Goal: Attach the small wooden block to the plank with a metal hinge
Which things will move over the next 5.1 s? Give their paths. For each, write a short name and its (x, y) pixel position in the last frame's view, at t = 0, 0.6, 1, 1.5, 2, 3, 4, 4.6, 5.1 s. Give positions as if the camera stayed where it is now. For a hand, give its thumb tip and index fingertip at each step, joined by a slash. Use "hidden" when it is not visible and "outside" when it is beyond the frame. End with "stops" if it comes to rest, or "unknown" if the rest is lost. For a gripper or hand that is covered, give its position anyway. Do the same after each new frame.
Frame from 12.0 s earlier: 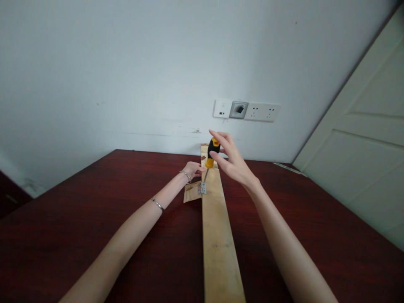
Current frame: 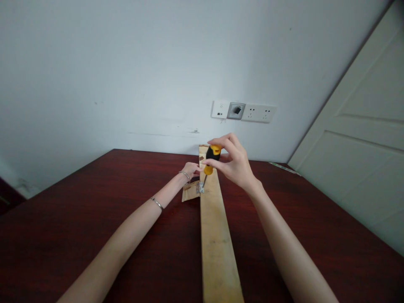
yellow and black screwdriver: (210, 167) (239, 176) (237, 183) (238, 185) (239, 174) stops
small hinged wooden block: (190, 192) (190, 192) (190, 192) (190, 192) (190, 192) (190, 192) (188, 181) (204, 189) (201, 183)
left hand: (206, 168)/(206, 164) (205, 171)/(205, 168) (205, 171)/(204, 168) (205, 171)/(204, 168) (205, 171)/(205, 168) (202, 168)/(200, 169) (182, 188)/(191, 172) (220, 198)/(227, 169) (219, 196)/(224, 171)
right hand: (206, 161)/(208, 145) (230, 161)/(233, 160) (228, 170)/(230, 168) (226, 172)/(230, 170) (215, 168)/(213, 171) (212, 172)/(210, 171) stops

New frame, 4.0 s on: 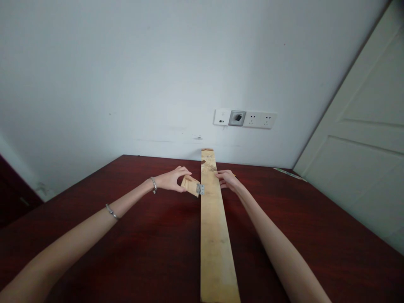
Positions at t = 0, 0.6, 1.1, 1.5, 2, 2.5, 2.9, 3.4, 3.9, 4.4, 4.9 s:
long wooden plank: (213, 208) (212, 209) (211, 209) (211, 208) (212, 205) (212, 206) (207, 208) (201, 209) (201, 206) (209, 203) (256, 205)
small hinged wooden block: (191, 185) (205, 193) (203, 187) (201, 182) (189, 185) (190, 191) (184, 194) (178, 194) (176, 191) (184, 190) (228, 189)
left hand: (185, 191)/(194, 176) (221, 201)/(228, 174) (219, 200)/(225, 176) (203, 188)/(210, 163) (178, 193)/(187, 173) (180, 202)/(189, 183) (196, 168)/(194, 172) (195, 172)/(194, 172) (192, 168)/(190, 168) (202, 168)/(201, 167) (241, 167)/(237, 170)
right hand: (214, 176)/(212, 176) (215, 177)/(211, 176) (216, 178)/(211, 176) (214, 175)/(211, 175) (215, 172)/(212, 171) (215, 173)/(212, 173) (209, 174)/(206, 173) (201, 173)/(200, 174) (195, 192)/(210, 181) (202, 223)/(217, 207) (257, 230)/(266, 214)

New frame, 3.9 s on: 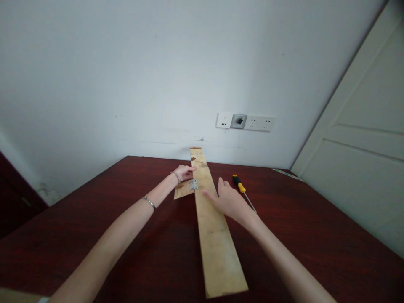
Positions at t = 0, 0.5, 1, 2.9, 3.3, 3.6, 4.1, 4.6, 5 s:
yellow and black screwdriver: (241, 188) (241, 188) (241, 188) (241, 188) (241, 188) (241, 188) (241, 188) (239, 183) (277, 169)
long wooden plank: (208, 204) (216, 201) (259, 202) (299, 215) (300, 215) (295, 211) stops
small hinged wooden block: (184, 190) (193, 189) (231, 189) (268, 202) (269, 202) stops
left hand: (197, 169)/(196, 169) (207, 169)/(206, 168) (243, 168)/(240, 170) (274, 185)/(270, 184) (275, 181)/(271, 179) (257, 170)/(257, 175) (217, 170)/(218, 173) (214, 172)/(216, 175) (214, 172)/(216, 175)
right hand: (204, 191)/(216, 180) (212, 219)/(224, 204) (261, 224)/(268, 210) (307, 233)/(312, 221) (308, 233)/(314, 220) (299, 229)/(322, 215) (241, 188)/(246, 185) (241, 186)/(242, 186) (274, 171)/(279, 174)

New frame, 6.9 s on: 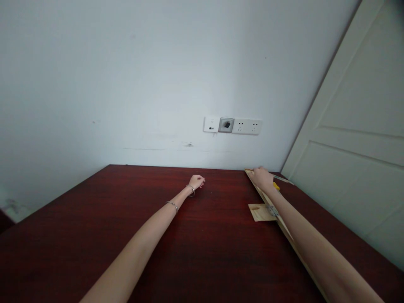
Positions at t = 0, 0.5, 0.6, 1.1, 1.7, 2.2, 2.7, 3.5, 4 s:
left hand: (203, 179)/(205, 182) (193, 182)/(195, 183) (192, 185)/(194, 183) (192, 192)/(192, 185) stops
right hand: (250, 172)/(253, 174) (201, 182)/(204, 181) (198, 185)/(201, 183) (197, 195)/(197, 191) (198, 194)/(197, 191) (199, 194)/(198, 190) (199, 194)/(198, 190) (199, 195)/(198, 191) (206, 194)/(204, 189)

